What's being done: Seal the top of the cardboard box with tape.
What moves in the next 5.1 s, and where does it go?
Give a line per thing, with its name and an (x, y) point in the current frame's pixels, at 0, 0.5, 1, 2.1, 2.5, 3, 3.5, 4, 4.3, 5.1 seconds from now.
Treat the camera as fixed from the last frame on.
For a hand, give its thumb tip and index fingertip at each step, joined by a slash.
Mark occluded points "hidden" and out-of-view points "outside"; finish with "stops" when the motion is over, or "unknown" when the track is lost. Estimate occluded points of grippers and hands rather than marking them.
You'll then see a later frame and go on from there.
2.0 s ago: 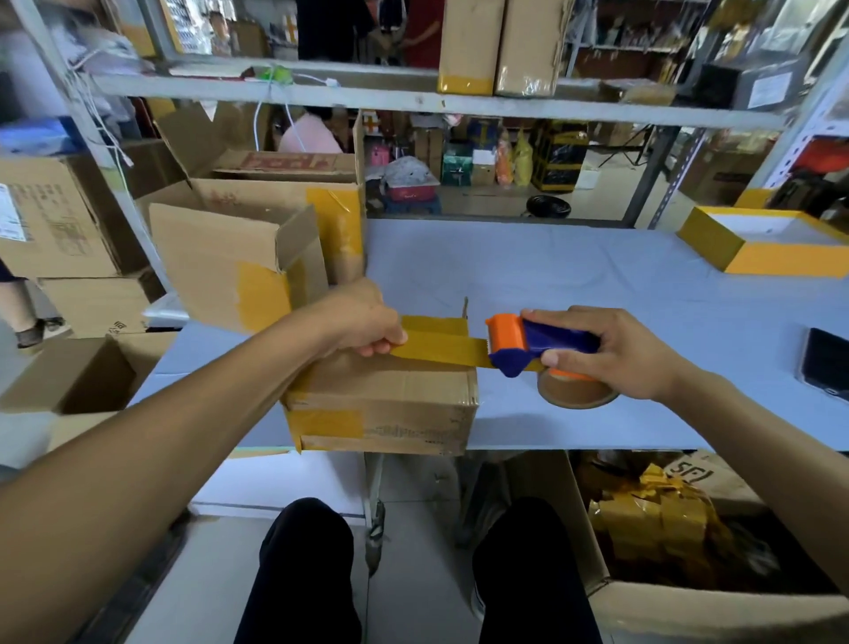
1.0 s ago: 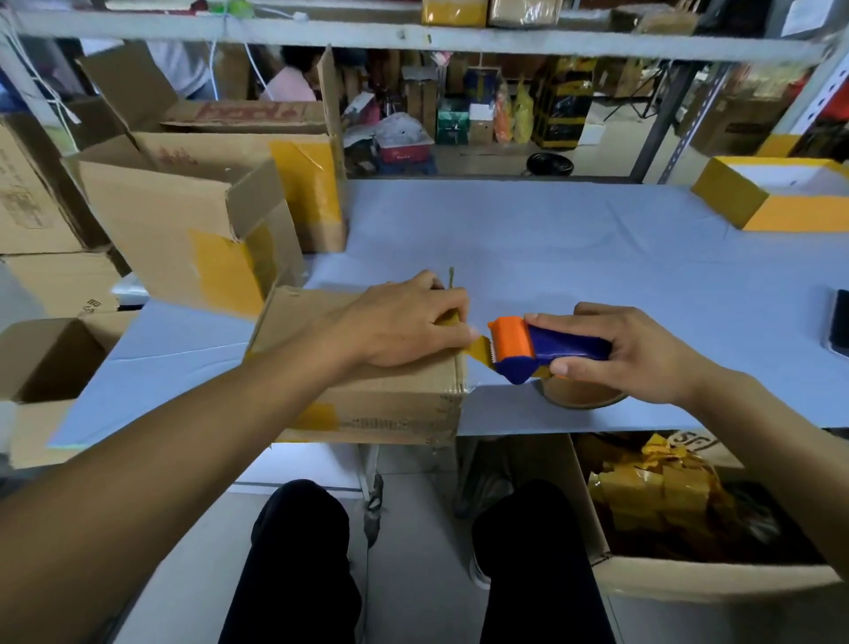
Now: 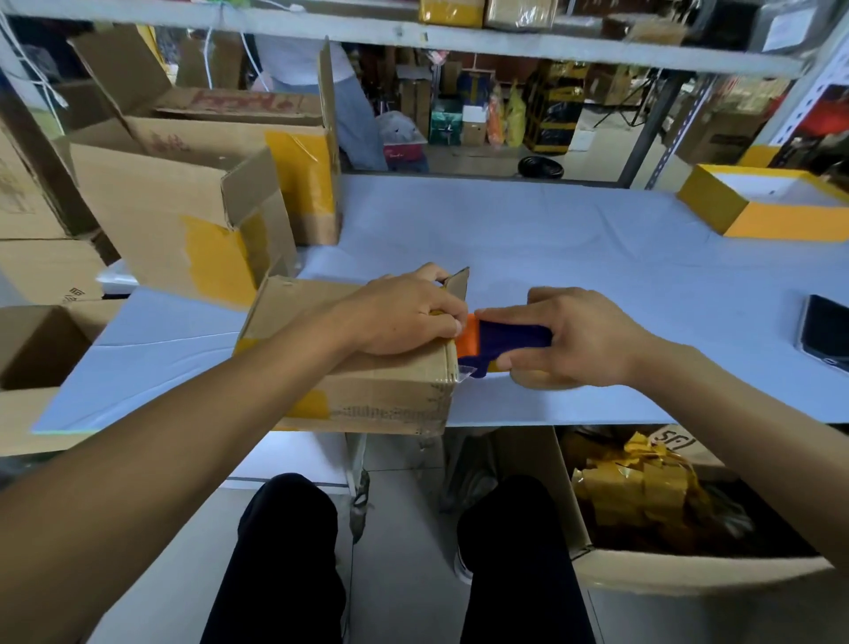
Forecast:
orange and blue tape dispenser: (507, 343) (534, 300) (563, 321) stops
small cardboard box with yellow tape patches: (358, 359) (348, 349) (390, 324) (381, 302) (384, 294) (389, 292) (395, 311) (387, 320) (395, 307) (352, 308)
left hand: (461, 323)/(457, 342) (480, 357)/(422, 285) (412, 363)/(442, 299) (376, 325)/(373, 315) (408, 325)/(408, 326) (400, 325)/(401, 313) (362, 297)/(361, 263) (367, 283)/(317, 259) (345, 294)/(334, 249) (420, 336)/(403, 205)
right hand: (494, 355)/(472, 312) (544, 322)/(534, 270) (486, 345)/(460, 309) (426, 341)/(420, 313) (412, 331)/(408, 318) (408, 331)/(415, 328) (437, 339)/(444, 337) (484, 298)/(472, 293) (448, 301)/(466, 268) (416, 275)/(425, 250)

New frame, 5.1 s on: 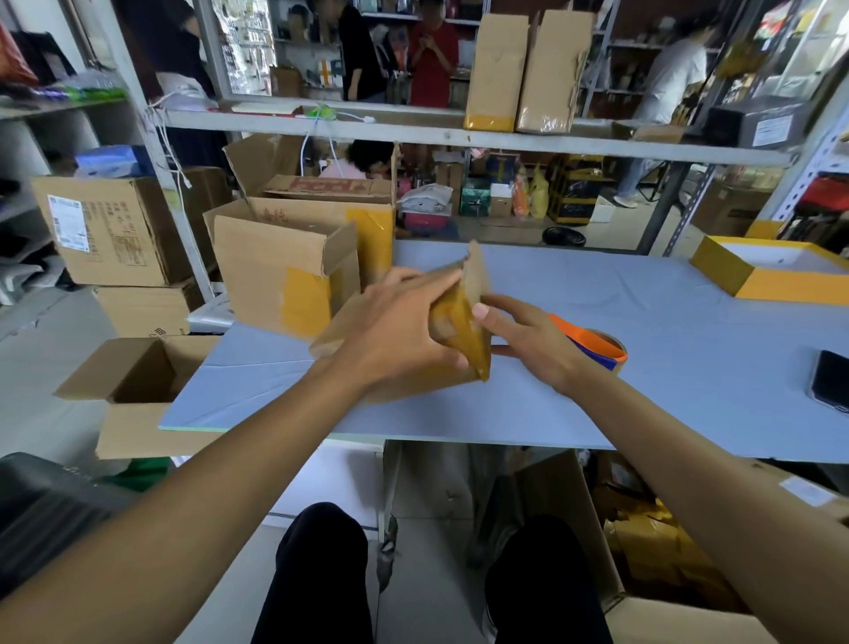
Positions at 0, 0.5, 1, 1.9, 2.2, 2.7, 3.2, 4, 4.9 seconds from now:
orange and blue tape dispenser: (593, 345) (556, 336) (554, 333) (520, 313) (556, 312) (551, 321) (544, 329) (540, 338) (553, 327)
small cardboard box with yellow tape patches: (418, 335) (414, 365) (427, 366) (424, 367) (424, 367) (424, 367) (430, 369) (422, 372) (424, 377)
left hand: (470, 356)/(460, 261) (481, 334)/(466, 295) (496, 332)/(476, 312) (470, 304)/(467, 302) (436, 288)/(434, 285) (446, 307)/(442, 296) (514, 312)/(490, 296) (487, 314)/(488, 301) (497, 318)/(498, 298)
right hand: (471, 308)/(472, 295) (525, 345)/(529, 328) (574, 342)/(554, 305) (515, 318)/(516, 273) (547, 327)/(542, 275) (546, 324)/(534, 294) (538, 328)/(524, 303) (540, 341)/(526, 311) (550, 329)/(539, 300)

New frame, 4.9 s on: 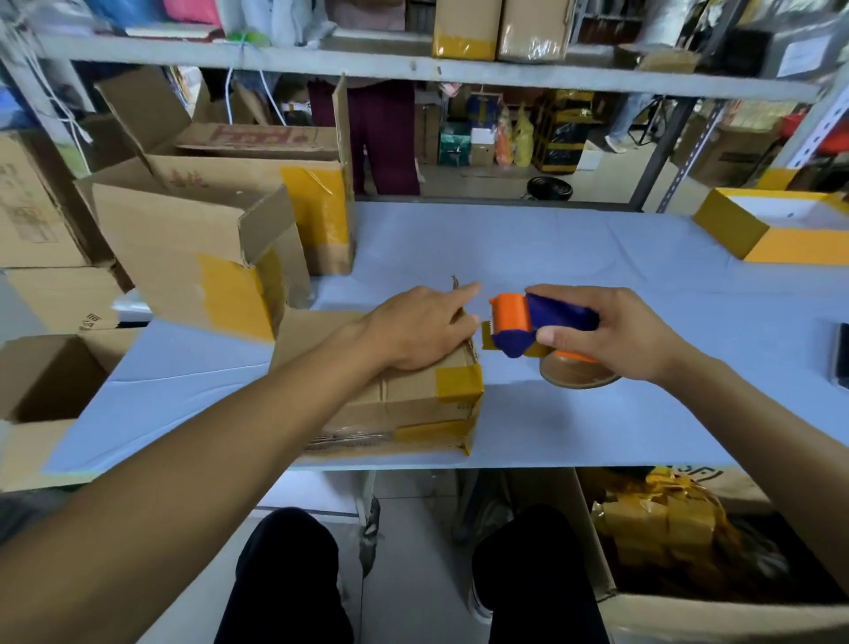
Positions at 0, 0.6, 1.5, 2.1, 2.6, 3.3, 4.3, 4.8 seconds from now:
orange and blue tape dispenser: (547, 328) (526, 322) (534, 353) (527, 359) (539, 381) (526, 316) (534, 345) (534, 345)
small cardboard box with yellow tape patches: (387, 388) (383, 392) (384, 386) (385, 391) (381, 391) (381, 385) (391, 341) (413, 271)
left hand: (475, 312)/(478, 284) (420, 308)/(401, 324) (487, 350)/(489, 308) (476, 346)/(481, 351) (481, 346)/(478, 353) (479, 348)/(455, 294) (397, 315)/(302, 225) (364, 311)/(336, 177)
right hand: (543, 329)/(528, 289) (533, 337)/(517, 281) (531, 359)/(514, 313) (519, 366)/(499, 320) (516, 370)/(496, 349) (531, 347)/(535, 285) (477, 310)/(474, 334) (461, 297)/(491, 202)

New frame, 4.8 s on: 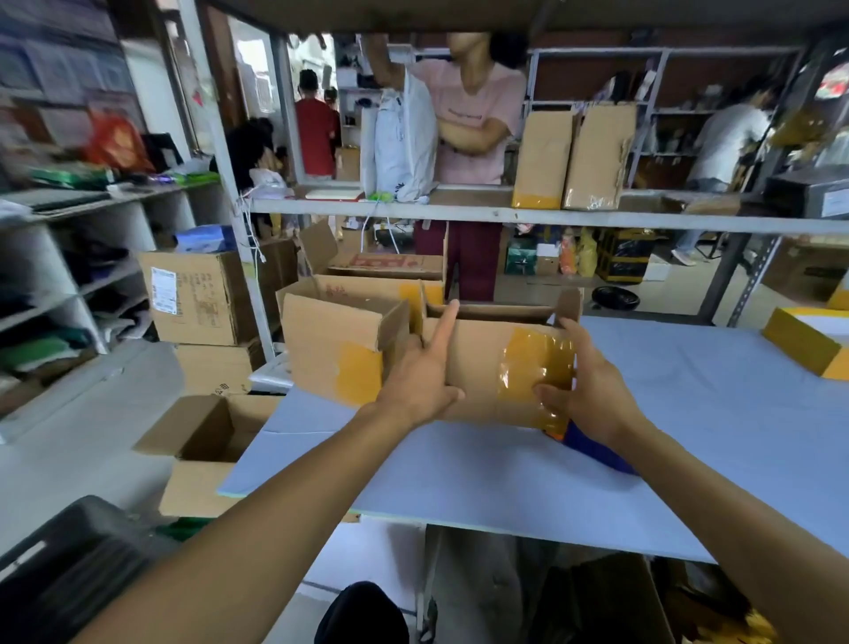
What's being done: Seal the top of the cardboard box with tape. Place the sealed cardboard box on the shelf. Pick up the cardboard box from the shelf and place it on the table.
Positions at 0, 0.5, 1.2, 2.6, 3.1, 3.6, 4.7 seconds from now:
small cardboard box with yellow tape patches: (497, 364) (530, 300) (516, 327) stops
small plain cardboard box: (600, 157) (600, 157) (600, 157) (606, 151) (647, 133) (559, 269) (516, 347)
left hand: (462, 391)/(453, 298) (498, 323)/(494, 250) (474, 344)/(480, 292) (601, 210)/(585, 157) (630, 212)/(608, 144) (608, 365)/(571, 249) (507, 362)/(456, 267)
right hand: (536, 386)/(560, 317) (571, 316)/(591, 256) (546, 349)/(557, 306) (589, 193)/(631, 157) (621, 196)/(687, 133) (574, 316)/(621, 258) (552, 413)/(574, 315)

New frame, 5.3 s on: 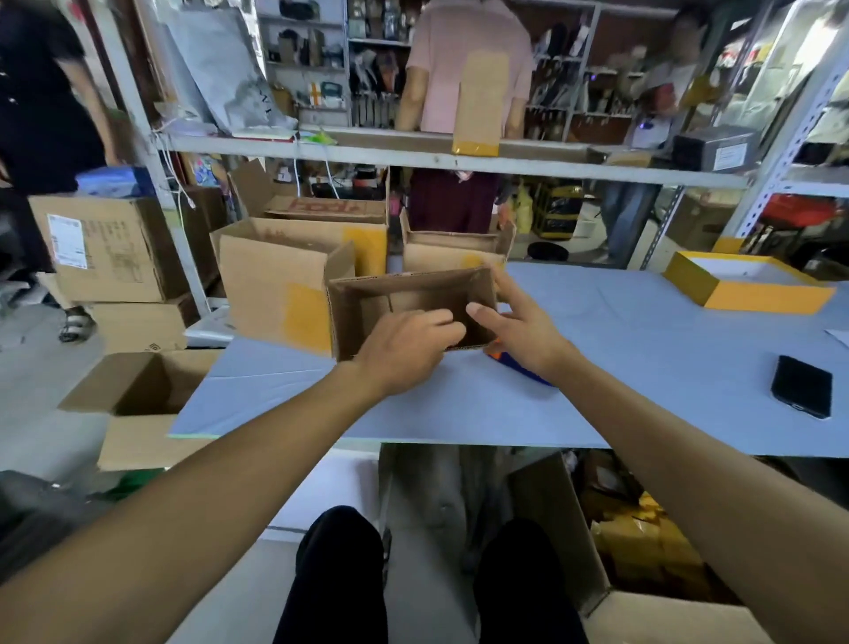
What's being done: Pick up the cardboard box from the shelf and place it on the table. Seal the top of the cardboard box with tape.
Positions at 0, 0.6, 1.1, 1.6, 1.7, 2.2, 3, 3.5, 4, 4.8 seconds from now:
orange and blue tape dispenser: (515, 365) (515, 365) (513, 345) (533, 329) (532, 325) (520, 314) (514, 319) (551, 327) (554, 338) (523, 348)
small plain cardboard box: (411, 309) (416, 357) (416, 349) (423, 356) (424, 355) (422, 355) (422, 355) (422, 355) (422, 355) (430, 357)
left hand: (434, 348)/(440, 348) (466, 356)/(456, 336) (458, 373)/(450, 301) (465, 366)/(461, 326) (467, 325)/(462, 323) (479, 292)/(483, 302) (463, 302)/(475, 308) (421, 300)/(416, 304) (420, 307)/(411, 315) (493, 351)/(493, 325)
right hand: (470, 302)/(479, 259) (481, 361)/(480, 343) (524, 357)/(520, 328) (540, 322)/(530, 297) (526, 333)/(528, 293) (515, 328)/(516, 281) (512, 330)/(510, 285) (547, 330)/(535, 294) (558, 351)/(543, 304) (518, 346)/(505, 318)

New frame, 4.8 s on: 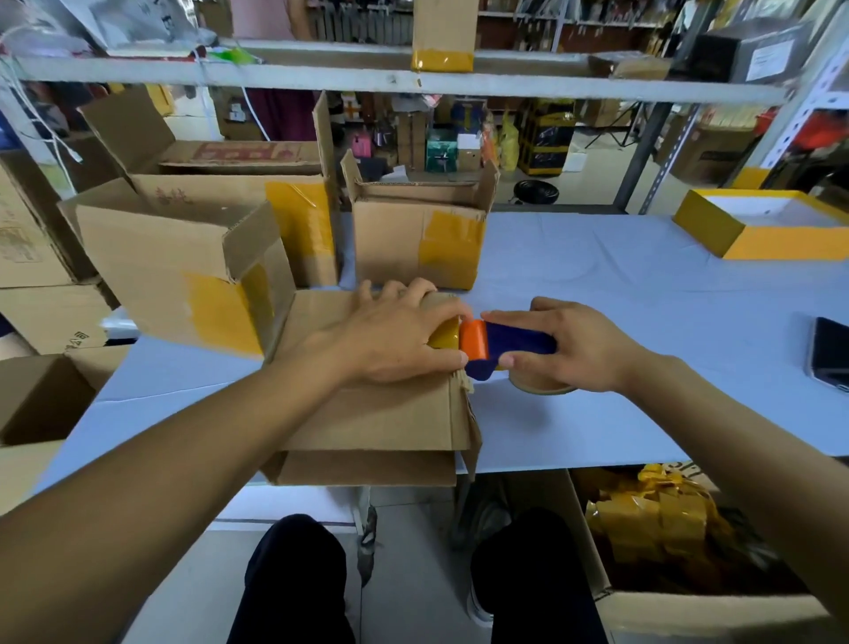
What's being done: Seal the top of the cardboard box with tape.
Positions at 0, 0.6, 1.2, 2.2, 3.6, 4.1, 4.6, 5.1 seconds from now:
orange and blue tape dispenser: (512, 347) (512, 357) (514, 360) (520, 322) (518, 364) (512, 368) (521, 384) (500, 381)
small plain cardboard box: (375, 388) (368, 391) (367, 393) (372, 395) (359, 394) (367, 396) (365, 394) (357, 392)
left hand: (471, 356)/(471, 315) (478, 365)/(465, 335) (476, 363)/(461, 338) (448, 304)/(448, 323) (363, 353)/(316, 319) (479, 394)/(469, 328) (474, 390)/(465, 372) (471, 390)/(459, 381)
right hand: (505, 348)/(486, 305) (502, 358)/(484, 315) (494, 360)/(479, 324) (519, 338)/(504, 275) (519, 373)/(499, 317) (506, 395)/(497, 319) (520, 394)/(499, 339) (489, 392)/(474, 339)

